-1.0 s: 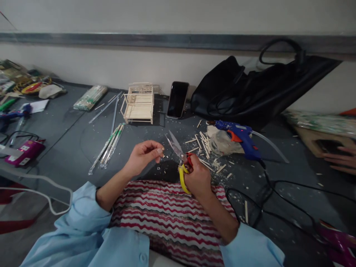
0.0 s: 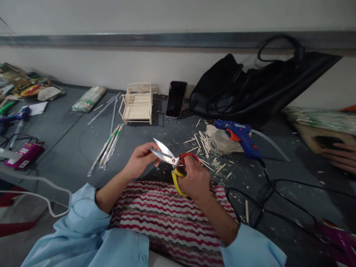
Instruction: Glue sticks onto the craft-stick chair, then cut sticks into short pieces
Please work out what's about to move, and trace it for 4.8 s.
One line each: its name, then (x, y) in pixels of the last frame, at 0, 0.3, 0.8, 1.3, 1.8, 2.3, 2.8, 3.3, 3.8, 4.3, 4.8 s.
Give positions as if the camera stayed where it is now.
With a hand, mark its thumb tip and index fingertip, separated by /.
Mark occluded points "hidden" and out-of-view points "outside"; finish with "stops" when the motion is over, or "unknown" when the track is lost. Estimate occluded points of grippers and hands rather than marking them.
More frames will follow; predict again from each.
scissors with red and yellow handles: (175, 162) (175, 162) (175, 162) (175, 161) (174, 163) (183, 156) (181, 155) (181, 156) (178, 160) stops
short wooden stick piece: hidden hidden hidden hidden hidden hidden (161, 154) (162, 154) (156, 147) stops
left hand: (160, 152)/(159, 154) (161, 152)/(160, 153) (162, 151)/(159, 154) (161, 152)/(159, 154) (160, 153)/(159, 153) (154, 148)/(155, 149) (150, 151)/(153, 149) (161, 152)/(163, 154) (157, 145)/(157, 143) (158, 147)/(157, 144) (159, 148)/(157, 145)

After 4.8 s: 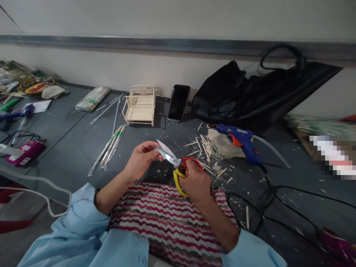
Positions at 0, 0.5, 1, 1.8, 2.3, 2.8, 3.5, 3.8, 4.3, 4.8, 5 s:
left hand: (161, 150)/(160, 147) (161, 150)/(160, 148) (160, 149)/(160, 146) (161, 153)/(161, 150) (163, 156)/(161, 153) (163, 155)/(163, 151) (165, 160)/(162, 156) (165, 159)/(161, 155) (163, 153)/(161, 151) stops

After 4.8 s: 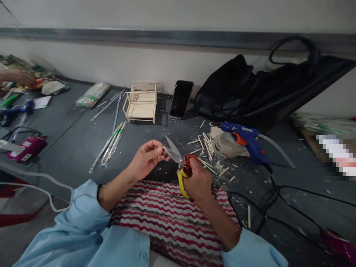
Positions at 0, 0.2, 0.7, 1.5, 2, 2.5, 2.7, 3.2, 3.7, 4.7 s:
scissors with red and yellow handles: (181, 162) (179, 163) (178, 163) (178, 164) (177, 165) (177, 166) (177, 166) (179, 164) (178, 166) (185, 155)
short wooden stick piece: (163, 150) (161, 151) (162, 153) (161, 154) (159, 153) (160, 152) (160, 152) (160, 150) (157, 152) (150, 153)
left hand: (163, 148)/(162, 148) (164, 150)/(162, 149) (166, 155)/(163, 153) (165, 155)/(163, 154) (165, 156)/(162, 154) (165, 155)/(163, 153) (164, 154)/(161, 153) (164, 152)/(162, 151) (164, 155)/(163, 153) (148, 152)/(150, 154)

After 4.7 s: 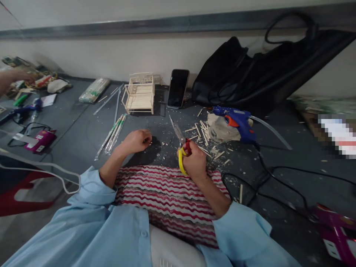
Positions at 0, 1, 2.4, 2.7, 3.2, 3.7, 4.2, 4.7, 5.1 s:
scissors with red and yellow handles: (182, 142) (180, 146) (176, 148) (177, 149) (179, 147) (176, 149) stops
left hand: (148, 141)/(151, 143) (158, 131)/(157, 130) (161, 138)/(152, 130) (161, 137)/(152, 131) (159, 133)/(152, 130) (159, 134)/(155, 130) stops

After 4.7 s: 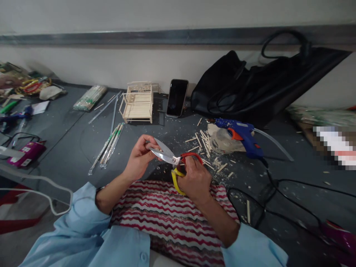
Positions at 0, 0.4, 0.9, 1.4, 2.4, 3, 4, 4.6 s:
right hand: (180, 164)/(183, 162) (179, 164)/(182, 161) (179, 166)/(182, 162) (179, 167)/(181, 166) (178, 168)/(180, 166) stops

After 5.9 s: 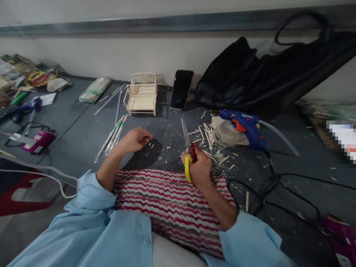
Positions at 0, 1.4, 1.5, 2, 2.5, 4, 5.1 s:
scissors with red and yellow handles: (188, 147) (185, 149) (186, 149) (181, 151) (180, 152) stops
short wooden stick piece: hidden (169, 144) (169, 140) (163, 140) stops
left hand: (147, 139)/(152, 140) (170, 144)/(169, 147) (168, 139)/(168, 141) (166, 141)/(166, 140) (165, 141)/(166, 142) stops
right hand: (184, 153)/(186, 155) (184, 158)/(184, 153) (185, 157)/(185, 153) (182, 157)/(184, 154) (183, 157)/(184, 154) (182, 158)/(183, 156) (182, 160)/(183, 157)

